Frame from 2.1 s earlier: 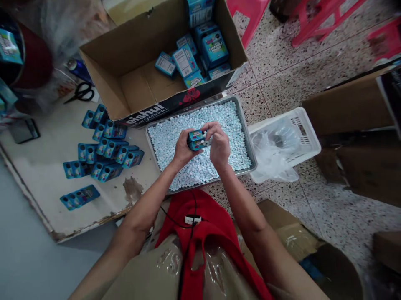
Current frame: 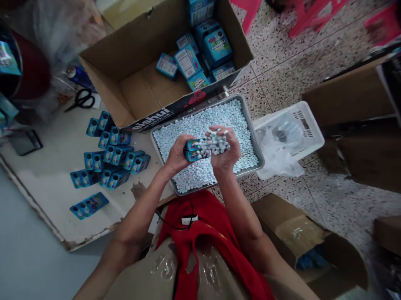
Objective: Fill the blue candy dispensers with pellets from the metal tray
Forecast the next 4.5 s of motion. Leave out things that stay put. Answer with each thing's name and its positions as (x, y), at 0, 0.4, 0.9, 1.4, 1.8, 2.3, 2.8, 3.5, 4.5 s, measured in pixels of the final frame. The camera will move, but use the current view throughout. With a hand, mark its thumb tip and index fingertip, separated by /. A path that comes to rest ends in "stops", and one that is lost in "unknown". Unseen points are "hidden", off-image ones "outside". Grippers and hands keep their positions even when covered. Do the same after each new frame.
pair of blue candy dispensers: (195, 150) (200, 150) (197, 143) (186, 135) (179, 139) (188, 142) (199, 150) (198, 144) (164, 165)
left hand: (197, 156)/(193, 140) (201, 160)/(197, 140) (200, 152)/(197, 135) (196, 150)/(186, 128) (188, 153)/(177, 132) (196, 155)/(186, 135) (205, 159)/(199, 142) (206, 155)/(195, 136) (174, 180)/(162, 155)
right hand: (227, 132)/(218, 135) (239, 127)/(225, 131) (229, 130)/(217, 133) (227, 147)/(226, 145) (195, 140)/(205, 139) (227, 132)/(212, 139) (235, 131)/(218, 136) (229, 138)/(226, 140) (206, 147)/(209, 147)

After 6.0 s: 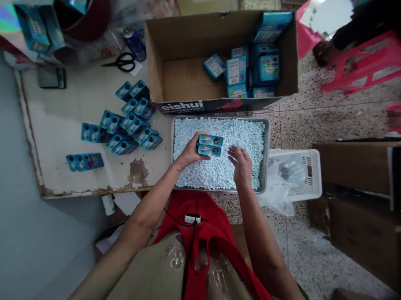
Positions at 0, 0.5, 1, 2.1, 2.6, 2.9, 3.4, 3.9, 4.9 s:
pair of blue candy dispensers: (210, 145) (118, 177) (98, 154) stops
blue candy dispenser: (236, 72) (236, 72) (236, 72) (192, 46) (205, 131) (210, 139) (217, 149) (209, 136) (179, 134)
blue candy dispenser: hidden hidden hidden (245, 73) (235, 133) (236, 146) (233, 142) (220, 147) (182, 143)
left hand: (215, 162)/(210, 137) (116, 177)/(111, 175) (138, 130)/(117, 98) (189, 36)/(197, 43) (202, 107)/(204, 122) unknown
right hand: (239, 148)/(234, 149) (233, 155)/(237, 155) (232, 71)/(249, 67) (235, 79)/(243, 63) (245, 127)/(245, 123) (246, 138)/(245, 144) (240, 142)/(236, 145) (221, 150)/(221, 149) (218, 139)/(215, 138)

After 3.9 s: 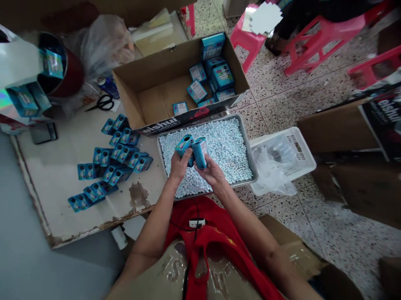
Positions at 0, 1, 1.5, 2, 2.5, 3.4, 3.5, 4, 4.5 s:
blue candy dispenser: (184, 147) (160, 152) (172, 155) (190, 147) (198, 153) (199, 144) (197, 144) (191, 145) (191, 139)
blue candy dispenser: (200, 152) (166, 159) (178, 163) (195, 155) (200, 161) (201, 152) (199, 153) (192, 153) (191, 148)
left hand: (189, 148)/(188, 150) (172, 159)/(156, 153) (181, 168)/(168, 158) (199, 161)/(183, 148) (205, 168)/(197, 151) (203, 159)/(195, 142) (200, 158)/(193, 142) (188, 152)/(189, 142) (187, 149)/(189, 139)
right hand: (201, 154)/(202, 154) (195, 146)/(193, 146) (194, 144)/(193, 144) (213, 137)/(209, 143) (225, 137)/(215, 144) (207, 154)/(205, 146) (215, 154)/(214, 148) (208, 158)/(218, 154) (219, 140)/(209, 146)

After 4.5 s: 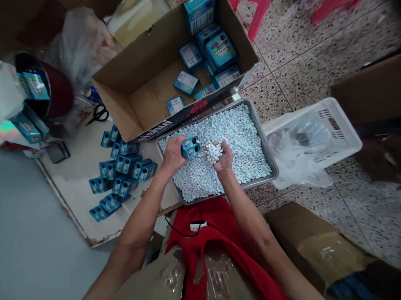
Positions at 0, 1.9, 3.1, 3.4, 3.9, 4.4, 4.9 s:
blue candy dispenser: (190, 144) (184, 147) (195, 145) (185, 145) (200, 145) (205, 144) (174, 162)
blue candy dispenser: (193, 152) (188, 156) (199, 155) (189, 155) (202, 154) (209, 154) (183, 167)
left hand: (189, 153)/(188, 142) (189, 158)/(182, 144) (203, 166)/(192, 142) (194, 165)/(183, 142) (204, 162)/(200, 144) (213, 165)/(202, 140) (188, 174)/(173, 159)
right hand: (224, 139)/(213, 146) (214, 140)/(207, 146) (205, 154)/(210, 147) (207, 145)/(210, 149) (237, 143)/(222, 150) (233, 153)/(235, 156) (226, 158)/(228, 156)

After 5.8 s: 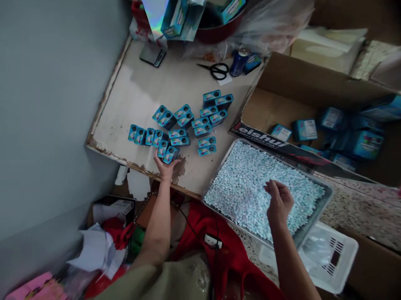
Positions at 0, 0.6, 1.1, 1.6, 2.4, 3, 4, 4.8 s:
blue candy dispenser: (163, 149) hidden hidden (164, 140) stops
blue candy dispenser: (170, 154) hidden hidden (172, 146) stops
blue candy dispenser: (281, 133) (281, 133) (297, 104) (306, 130) (287, 179) (280, 193) (241, 150) (270, 168)
blue candy dispenser: (305, 130) (304, 122) (319, 117) (309, 163) (294, 195) (274, 194) (232, 158) (259, 175)
left hand: (181, 156)/(159, 149) (287, 118)/(286, 104) (287, 120)/(303, 92) (319, 118)/(302, 125) (310, 166)/(288, 167) (271, 212)/(286, 186) (249, 169)/(241, 150) (274, 184)/(269, 168)
right hand: (273, 182)/(273, 183) (311, 127)/(316, 126) (321, 121)/(337, 117) (351, 170)/(334, 173) (319, 197)/(319, 196) (301, 204)/(293, 196) (282, 162)/(275, 159) (286, 173)/(274, 170)

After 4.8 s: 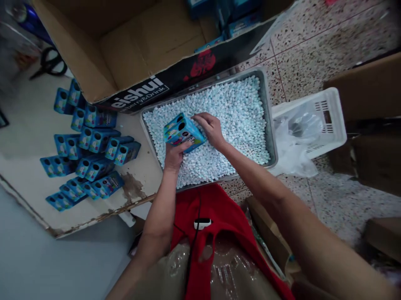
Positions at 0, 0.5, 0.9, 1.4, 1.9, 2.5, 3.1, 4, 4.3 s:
blue candy dispenser: (179, 128) (201, 116) (189, 127) (191, 127) (192, 120) (151, 136) (170, 122) (191, 119) (190, 132)
blue candy dispenser: (188, 137) (208, 128) (193, 139) (195, 138) (199, 130) (164, 140) (181, 128) (199, 129) (193, 144)
left hand: (189, 141)/(182, 127) (216, 140)/(197, 110) (197, 148)/(188, 124) (201, 146)/(189, 120) (203, 139)/(190, 114) (173, 143)/(150, 131) (189, 133)/(163, 118) (205, 137)/(189, 113) (193, 147)/(190, 125)

